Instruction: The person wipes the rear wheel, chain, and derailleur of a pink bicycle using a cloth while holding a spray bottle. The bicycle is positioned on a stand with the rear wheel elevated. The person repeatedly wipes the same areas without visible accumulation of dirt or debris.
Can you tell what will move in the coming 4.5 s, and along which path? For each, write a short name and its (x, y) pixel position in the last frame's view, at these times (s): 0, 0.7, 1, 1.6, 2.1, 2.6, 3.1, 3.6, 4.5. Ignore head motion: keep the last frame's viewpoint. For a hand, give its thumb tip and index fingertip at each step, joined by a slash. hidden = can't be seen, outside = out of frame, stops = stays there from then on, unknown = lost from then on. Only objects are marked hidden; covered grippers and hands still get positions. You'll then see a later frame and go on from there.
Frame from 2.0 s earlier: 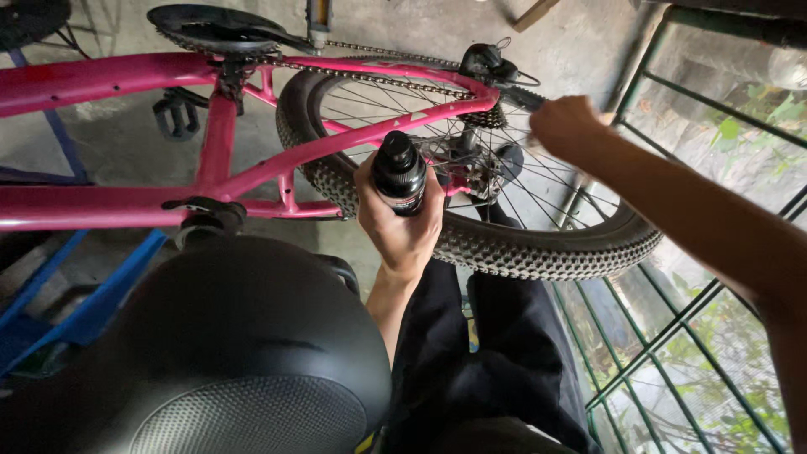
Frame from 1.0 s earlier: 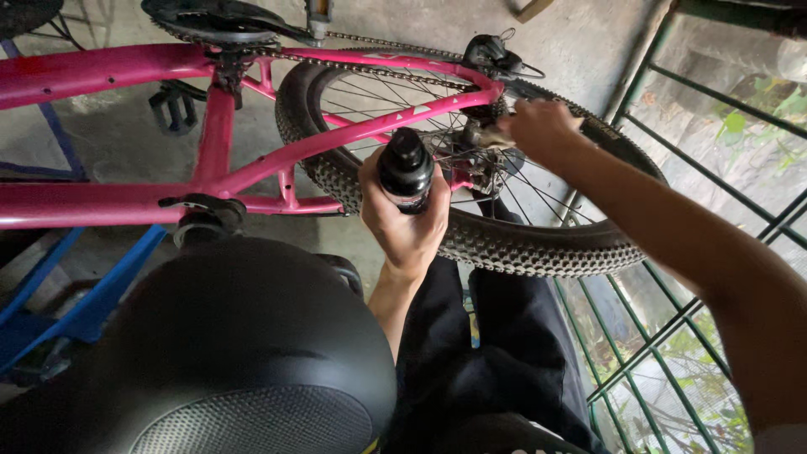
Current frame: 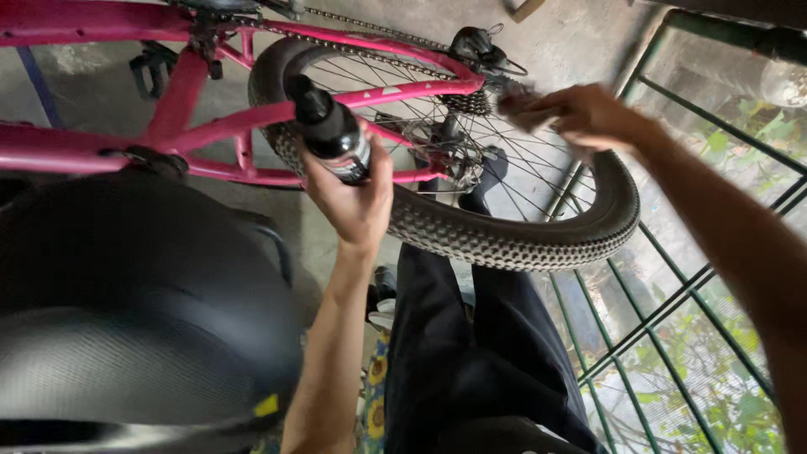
black spray bottle: (333, 134) (344, 129) (346, 142) (330, 248) (323, 299) (319, 291) (315, 289) (318, 282) (327, 268)
dirty patterned cloth: (527, 111) (513, 150) (559, 173) (622, 227) (505, 219) (455, 200) (456, 203) (490, 242) hidden
left hand: (377, 134)/(338, 121) (388, 142)/(337, 126) (384, 155)/(342, 143) (362, 228)/(365, 216) (336, 309)/(318, 290) (338, 301)/(320, 287) (334, 297)/(318, 287) (338, 293)/(324, 283) (344, 278)/(330, 267)
right hand: (552, 137)/(522, 122) (549, 163)/(509, 154) (596, 191)/(565, 178) (619, 277)/(623, 257) (516, 220)/(523, 208) (482, 195)/(471, 180) (457, 184)/(457, 155) (489, 250)/(486, 225) (453, 126)/(457, 103)

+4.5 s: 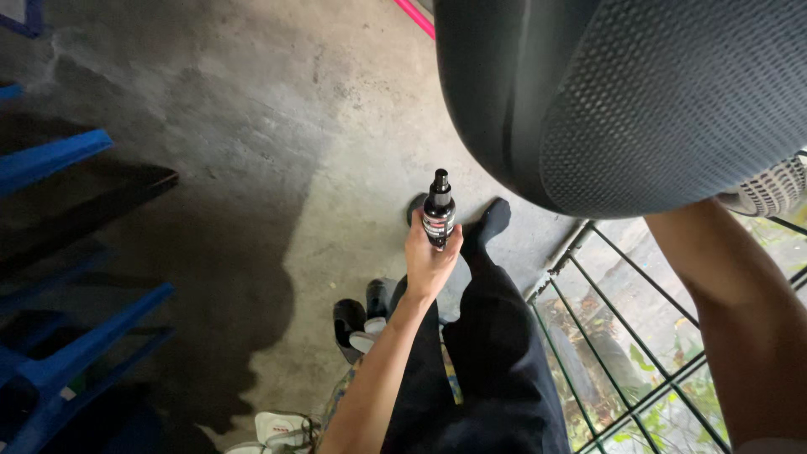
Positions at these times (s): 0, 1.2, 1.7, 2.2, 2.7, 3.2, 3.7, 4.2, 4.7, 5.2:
black spray bottle: (439, 211) (458, 212) (448, 212) (448, 210) (457, 205) (454, 205) (457, 205) (464, 202) stops
dirty patterned cloth: hidden hidden hidden hidden (573, 125) (561, 142) hidden hidden hidden hidden
left hand: (458, 225)/(440, 211) (476, 228)/(457, 214) (468, 226)/(450, 217) (469, 222)/(449, 208) (474, 223)/(457, 209) (473, 221)/(455, 206) (477, 223)/(459, 210) (481, 222)/(464, 208) stops
right hand: (601, 98)/(609, 80) (571, 81)/(573, 67) (567, 84)/(569, 71) (545, 87)/(545, 77) (591, 160)/(591, 150) (589, 138)/(593, 113) (557, 66)/(565, 45) (544, 57)/(551, 36) (543, 68)/(547, 49) (549, 77)/(553, 59)

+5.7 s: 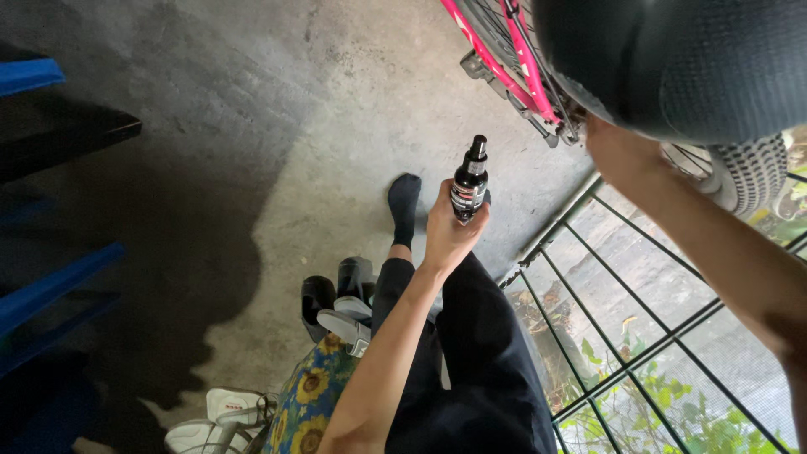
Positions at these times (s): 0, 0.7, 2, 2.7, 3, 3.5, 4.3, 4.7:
black spray bottle: (470, 180) (464, 195) (451, 182) (462, 164) (458, 165) (419, 160) (398, 155) (415, 152)
dirty patterned cloth: hidden (546, 134) outside outside outside outside (567, 28) (622, 102)
left hand: (485, 206)/(470, 189) (479, 216)/(464, 199) (477, 190)/(458, 185) (487, 175)/(465, 167) (485, 173)/(463, 165) (443, 170)/(423, 163) (419, 167)/(402, 159) (433, 168)/(416, 156)
right hand: (599, 139)/(605, 122) (576, 161)/(569, 142) (564, 20)/(562, 7) outside outside (529, 1)/outside (562, 61)/(557, 28) (626, 131)/(630, 96)

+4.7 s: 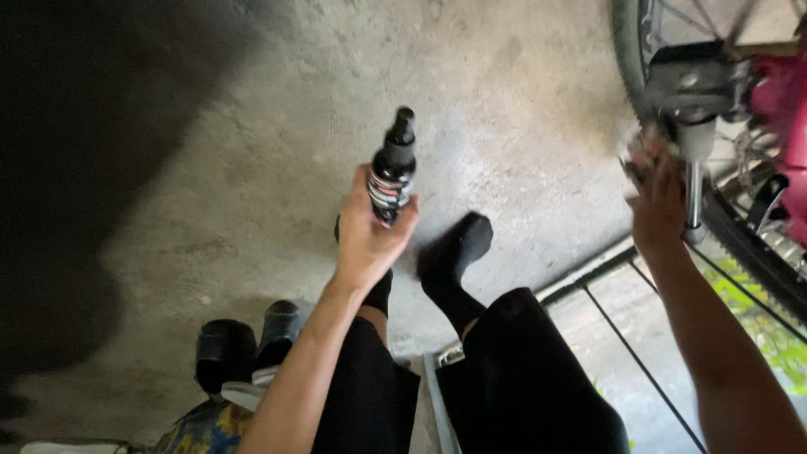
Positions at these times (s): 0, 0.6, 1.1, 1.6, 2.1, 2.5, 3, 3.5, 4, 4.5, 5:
black spray bottle: (393, 169) (403, 186) (430, 229) (434, 287) (468, 335) (473, 343) (466, 345) (485, 336) (499, 369) (495, 364) (494, 361)
dirty patterned cloth: (646, 154) (648, 154) (702, 251) (702, 295) (780, 354) (786, 255) (647, 164) (626, 179) (634, 274) outside outside
left hand: (414, 199)/(394, 175) (423, 215)/(402, 192) (449, 259)/(427, 232) (444, 315)/(430, 291) (478, 369)/(459, 336) (486, 380)/(468, 347) (479, 379)/(460, 352) (502, 371)/(483, 344) (515, 404)/(498, 365) (516, 399)/(496, 372) (518, 399)/(494, 368)
right hand: (636, 188)/(659, 151) (626, 179)/(649, 158) (678, 286)/(701, 246) (668, 337)/(688, 309) (741, 388)/(760, 342) (749, 327)/(768, 287) (620, 210)/(620, 163) (617, 225)/(621, 191) (654, 305)/(644, 277) (775, 311)/(755, 262) outside

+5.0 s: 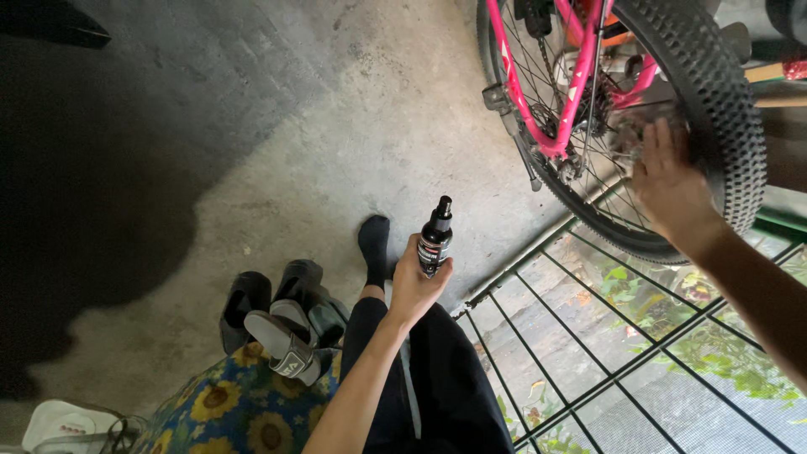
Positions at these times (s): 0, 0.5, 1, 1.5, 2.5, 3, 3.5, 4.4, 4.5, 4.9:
dirty patterned cloth: (646, 136) (630, 100) (698, 118) (641, 115) (670, 79) (667, 78) (637, 103) (628, 157) (624, 150) (637, 129)
left hand: (450, 260)/(435, 244) (452, 258)/(440, 244) (454, 250)/(438, 231) (454, 249)/(438, 226) (464, 248)/(446, 232) stops
right hand: (639, 181)/(639, 156) (645, 153)/(643, 100) (627, 127)/(639, 129) (619, 146)/(630, 135) (652, 93)/(662, 114) (637, 105)/(651, 102) (590, 116)/(593, 124) (622, 179)/(625, 152) (612, 176)/(615, 159) (632, 164)/(634, 133)

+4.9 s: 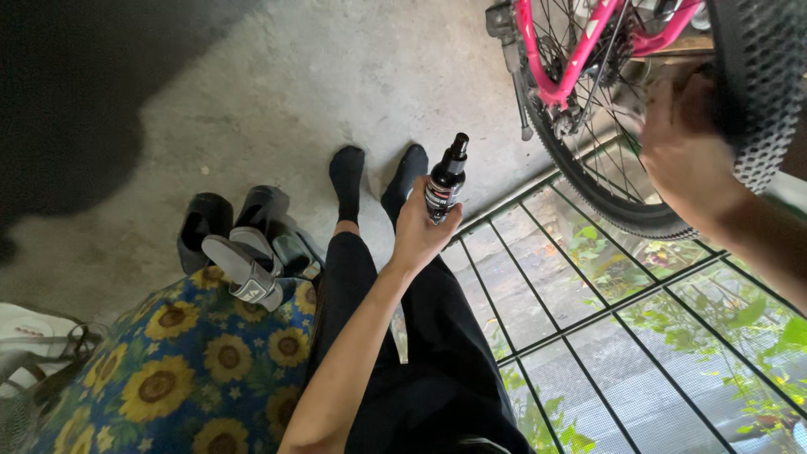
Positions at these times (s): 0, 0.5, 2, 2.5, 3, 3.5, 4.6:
black spray bottle: (445, 179) (438, 182) (435, 190) (435, 188) (432, 193) (435, 184) (435, 196)
dirty patterned cloth: (675, 95) (627, 86) (632, 152) (602, 137) (600, 207) (590, 154) (596, 217)
left hand: (459, 208)/(442, 187) (453, 209)/(438, 190) (450, 217)/(437, 194) (448, 215)/(435, 194) (445, 218)/(432, 199) (448, 210)/(436, 190) (447, 219)/(435, 202)
right hand: (659, 134)/(670, 99) (614, 126)/(619, 111) (614, 199)/(618, 166) (602, 165)/(602, 132) (580, 227)/(586, 192) (591, 179)/(594, 159) (574, 226)/(574, 199)

